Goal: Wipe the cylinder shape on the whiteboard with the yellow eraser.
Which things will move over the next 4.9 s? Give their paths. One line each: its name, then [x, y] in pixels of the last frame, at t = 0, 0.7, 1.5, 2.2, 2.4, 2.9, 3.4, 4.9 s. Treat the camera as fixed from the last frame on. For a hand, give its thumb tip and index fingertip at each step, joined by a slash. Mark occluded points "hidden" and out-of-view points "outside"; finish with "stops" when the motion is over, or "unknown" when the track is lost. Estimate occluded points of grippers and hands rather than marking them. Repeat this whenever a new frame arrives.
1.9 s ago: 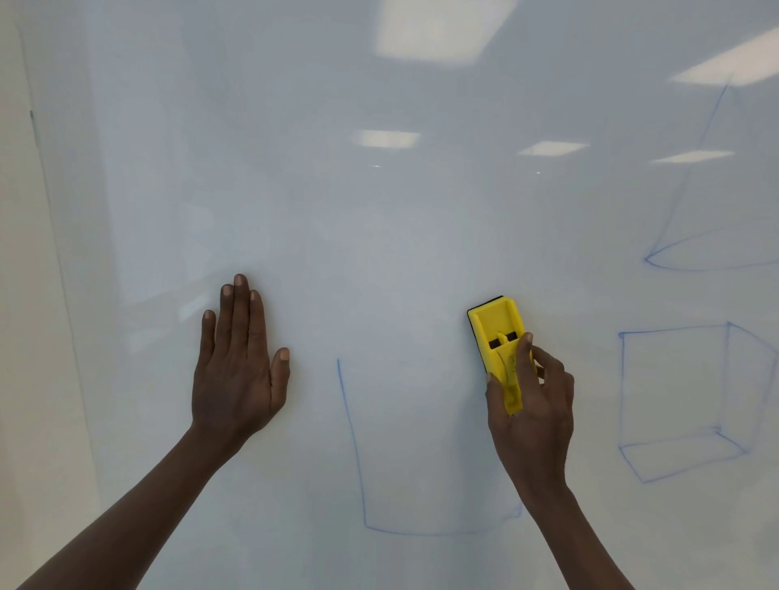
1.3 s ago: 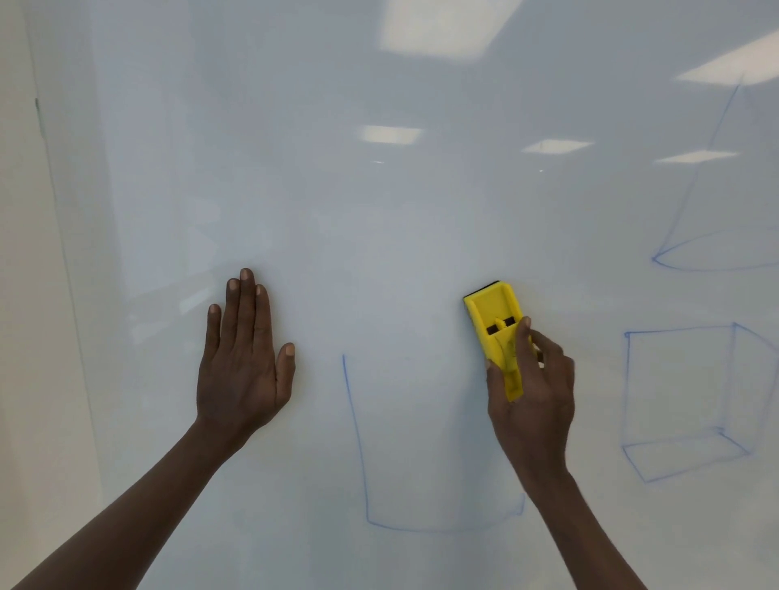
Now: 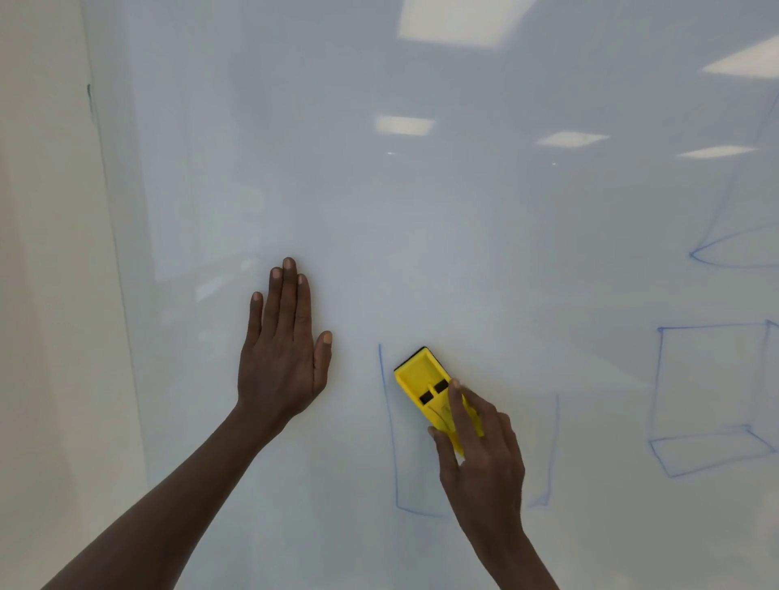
yellow whiteboard eraser: [436, 397] [421, 378] [383, 434] [400, 477] [416, 455] [428, 485] [426, 506] [458, 508]
left hand: [319, 324]/[290, 272] [318, 325]/[293, 274] [317, 335]/[294, 285] [322, 366]/[295, 319] [325, 386]/[300, 339] [327, 391]/[303, 347] [326, 396]/[302, 351] [412, 401]/[375, 361]
right hand: [438, 428]/[454, 384] [408, 404]/[447, 366] [369, 459]/[408, 420] [382, 510]/[420, 472] [396, 482]/[440, 452] [408, 512]/[450, 483] [410, 537]/[447, 501] [453, 545]/[481, 503]

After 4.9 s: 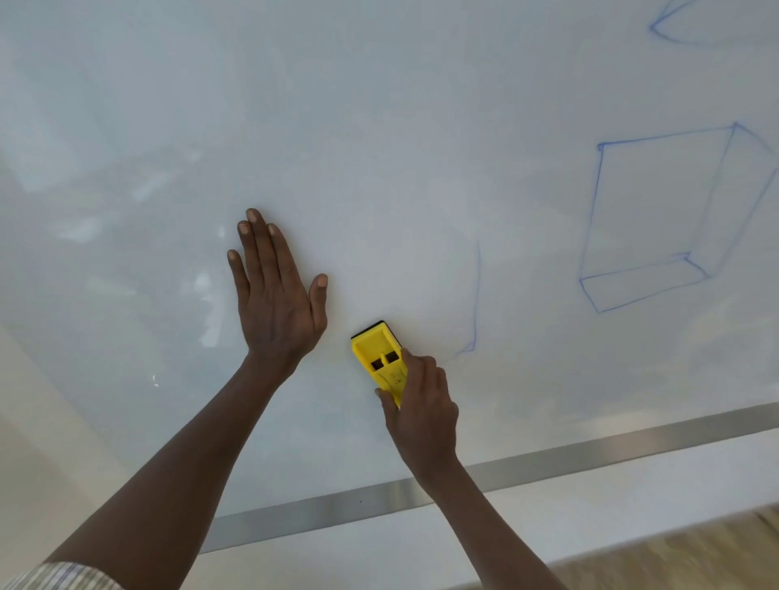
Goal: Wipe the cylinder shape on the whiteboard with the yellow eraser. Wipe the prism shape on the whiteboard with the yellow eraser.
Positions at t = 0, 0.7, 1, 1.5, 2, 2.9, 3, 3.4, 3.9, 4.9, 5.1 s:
yellow whiteboard eraser: [383, 362] [451, 343] [450, 324] [472, 304] [489, 303] [487, 299] [491, 276] [489, 288] [528, 259] [617, 207] [640, 167]
left hand: [314, 263]/[262, 222] [317, 266]/[261, 224] [317, 266]/[260, 223] [320, 265]/[262, 223] [381, 244]/[325, 191] [383, 243]/[325, 191] [383, 243]/[325, 191] [385, 242]/[327, 189] [460, 200]/[410, 143] [496, 185]/[456, 118] [496, 185]/[452, 121]
right hand: [379, 393]/[405, 356] [449, 371]/[474, 333] [444, 352]/[475, 316] [459, 331]/[495, 297] [472, 327]/[512, 296] [473, 322]/[508, 291] [473, 300]/[515, 269] [480, 313]/[519, 274] [518, 282]/[564, 242] [602, 231]/[654, 195] [620, 191]/[681, 157]

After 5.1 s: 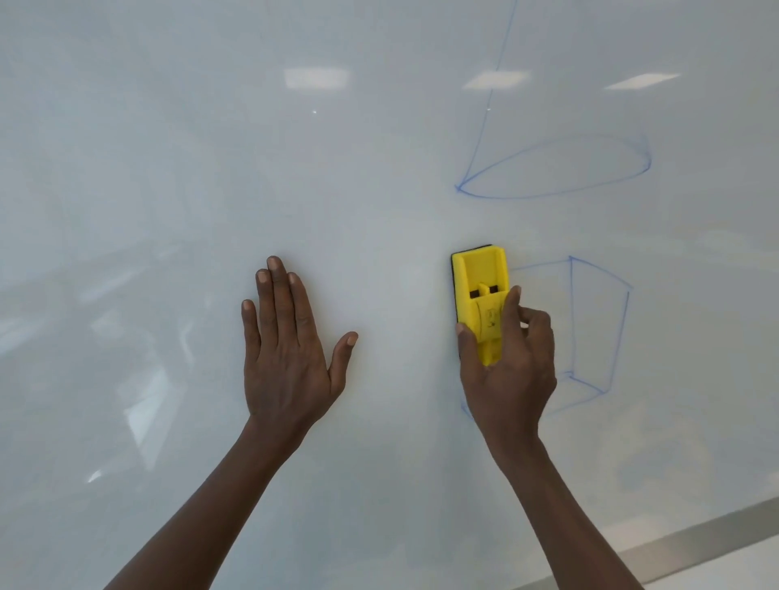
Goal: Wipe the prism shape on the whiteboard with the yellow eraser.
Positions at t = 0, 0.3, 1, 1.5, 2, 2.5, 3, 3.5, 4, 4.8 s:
yellow whiteboard eraser: [483, 302] [469, 346] [491, 354] [490, 386] [494, 399] [490, 419] [504, 422] [501, 411] [516, 381] [559, 396]
left hand: [345, 323]/[282, 271] [345, 322]/[282, 270] [343, 322]/[282, 272] [343, 323]/[282, 273] [345, 324]/[282, 273] [365, 338]/[298, 292] [413, 336]/[354, 290] stops
right hand: [468, 325]/[518, 292] [461, 370]/[501, 333] [471, 376]/[522, 345] [472, 410]/[519, 378] [477, 421]/[521, 391] [475, 447]/[513, 414] [493, 448]/[526, 416] [493, 440]/[524, 406] [509, 408]/[542, 375] [554, 419]/[585, 387]

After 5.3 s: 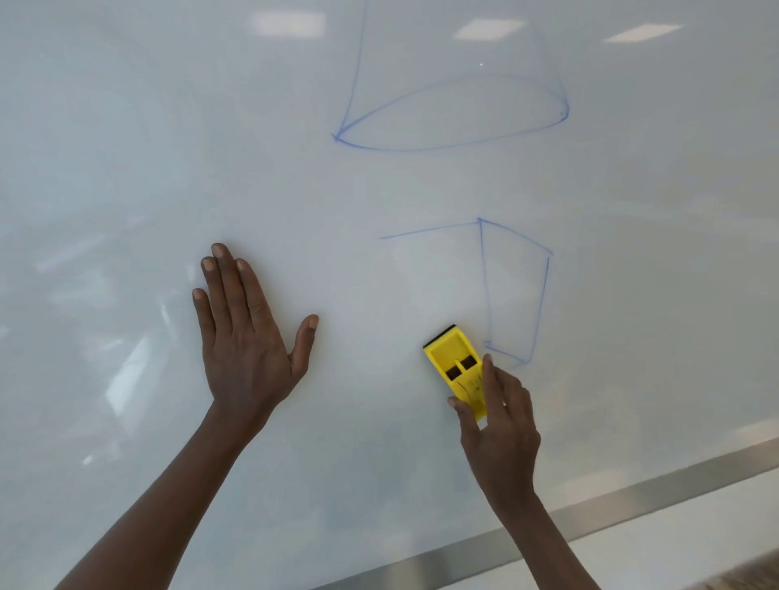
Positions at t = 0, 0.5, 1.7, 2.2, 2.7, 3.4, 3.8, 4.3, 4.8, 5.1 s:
yellow whiteboard eraser: [460, 370] [485, 356] [527, 345] [518, 336] [532, 315] [558, 323] [523, 316] [500, 304] [485, 289] [516, 273]
left hand: [305, 304]/[228, 256] [301, 304]/[226, 258] [340, 280]/[258, 235] stops
right hand: [458, 395]/[490, 359] [485, 379]/[516, 345] [524, 368]/[556, 336] [517, 361]/[548, 325] [524, 338]/[563, 306] [540, 342]/[587, 316] [515, 338]/[555, 305] [495, 328]/[532, 292] [478, 314]/[518, 276] [502, 295]/[551, 261]

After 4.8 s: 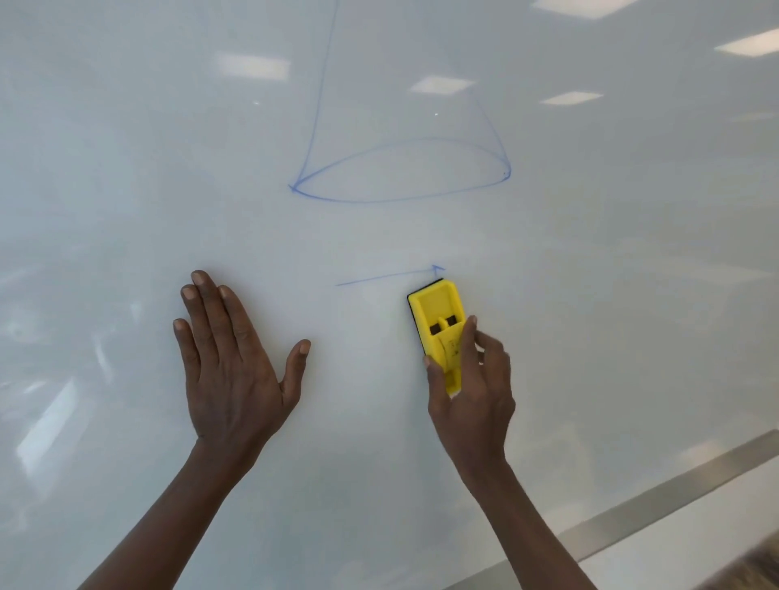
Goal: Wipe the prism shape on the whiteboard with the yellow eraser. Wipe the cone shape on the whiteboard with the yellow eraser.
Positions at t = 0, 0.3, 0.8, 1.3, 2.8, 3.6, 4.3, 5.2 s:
yellow whiteboard eraser: [442, 332] [471, 317] [461, 319] [423, 324] [406, 319] [420, 237] [365, 179] [365, 180]
left hand: [296, 330]/[209, 283] [297, 331]/[211, 284] [297, 332]/[213, 284] [297, 332]/[214, 283] [261, 225]/[178, 159] [249, 185]/[173, 105] [239, 185]/[173, 107] [229, 193]/[175, 108]
right hand: [436, 357]/[473, 320] [458, 339]/[502, 305] [450, 341]/[492, 306] [418, 349]/[455, 307] [404, 345]/[439, 301] [412, 261]/[456, 216] [360, 209]/[404, 157] [367, 213]/[400, 154]

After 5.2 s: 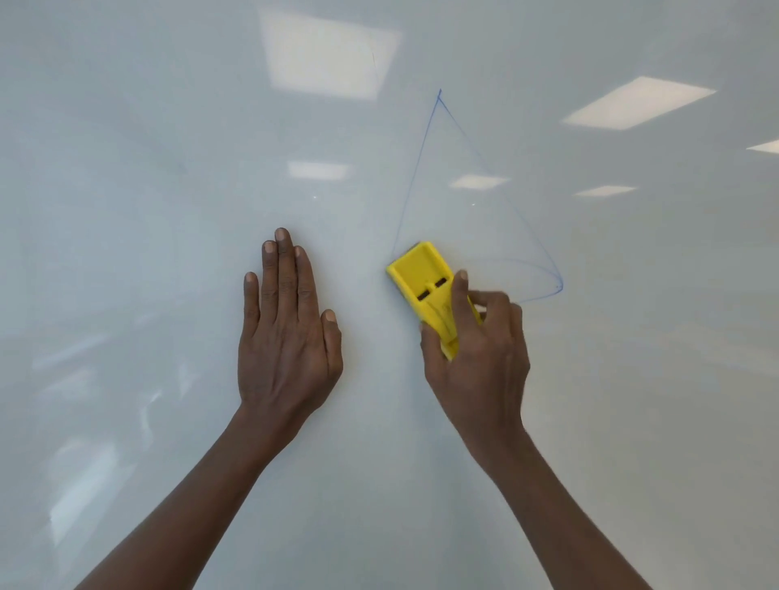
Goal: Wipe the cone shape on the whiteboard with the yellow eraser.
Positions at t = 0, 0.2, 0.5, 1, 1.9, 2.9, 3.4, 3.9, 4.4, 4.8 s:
yellow whiteboard eraser: [432, 297] [407, 267] [453, 274] [478, 292] [503, 305] [549, 311] [561, 317] [546, 297] [535, 273] [533, 227]
right hand: [433, 325]/[464, 276] [406, 299]/[439, 248] [451, 301]/[486, 253] [474, 318]/[511, 273] [500, 331]/[534, 285] [543, 335]/[582, 294] [553, 341]/[594, 303] [540, 320]/[581, 281] [529, 297]/[570, 256] [526, 252]/[568, 211]

